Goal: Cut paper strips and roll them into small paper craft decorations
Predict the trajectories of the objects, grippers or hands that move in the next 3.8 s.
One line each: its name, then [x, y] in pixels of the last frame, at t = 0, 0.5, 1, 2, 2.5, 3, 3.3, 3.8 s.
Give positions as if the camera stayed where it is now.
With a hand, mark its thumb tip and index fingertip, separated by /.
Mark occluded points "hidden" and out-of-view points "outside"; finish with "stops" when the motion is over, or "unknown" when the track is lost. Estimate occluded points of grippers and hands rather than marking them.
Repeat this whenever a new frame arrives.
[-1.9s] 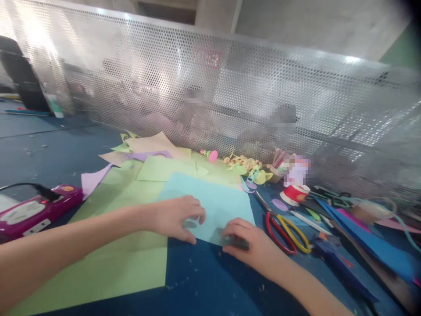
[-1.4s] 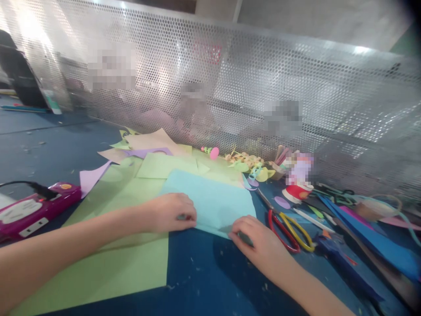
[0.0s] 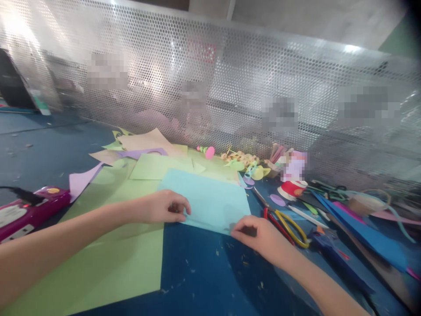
left hand: [185, 219]/[189, 218] [185, 218]/[187, 214] [223, 260]/[237, 236] [224, 257]/[234, 236] [224, 258]/[234, 237] [224, 259]/[234, 237] [209, 235]/[219, 234] [195, 224]/[204, 230]
right hand: [233, 232]/[234, 237] [232, 229]/[243, 237] [232, 231]/[242, 236] [261, 224]/[270, 228] [245, 235]/[256, 230] [256, 223]/[261, 223] [228, 232]/[224, 234] [231, 235]/[210, 231]

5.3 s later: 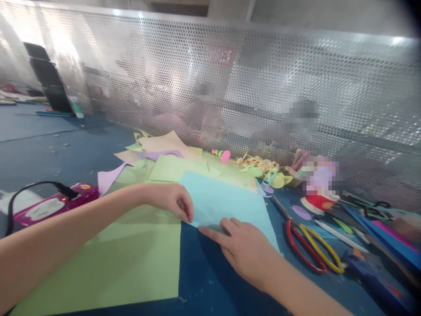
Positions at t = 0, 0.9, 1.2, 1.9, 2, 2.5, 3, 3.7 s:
left hand: [187, 221]/[193, 223] [173, 214]/[178, 215] [169, 211]/[175, 213] [163, 210]/[170, 211] [161, 208]/[171, 210] [167, 214]/[172, 210] [166, 217]/[175, 208] [152, 222]/[172, 209]
right hand: [222, 242]/[201, 228] [207, 238]/[189, 226] [202, 235]/[186, 224] [198, 233]/[181, 224] [197, 231]/[181, 224] [193, 228]/[175, 219] [192, 229]/[174, 218] [197, 235]/[176, 223]

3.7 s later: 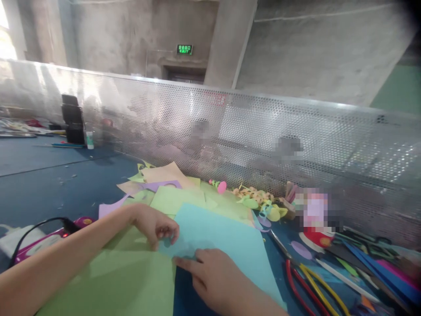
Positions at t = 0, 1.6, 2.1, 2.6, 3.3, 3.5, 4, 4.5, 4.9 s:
light blue paper sheet: [218, 240] [218, 242] [233, 239] [283, 201] [244, 254] [239, 262] [242, 264] [245, 265] [241, 252]
left hand: [152, 261]/[172, 245] [160, 255]/[173, 249] [187, 224]/[190, 224] [195, 162]/[201, 161] [212, 194]/[230, 207] [221, 212]/[227, 215] [229, 223]/[227, 221] [229, 226]/[232, 229] [222, 215]/[225, 217]

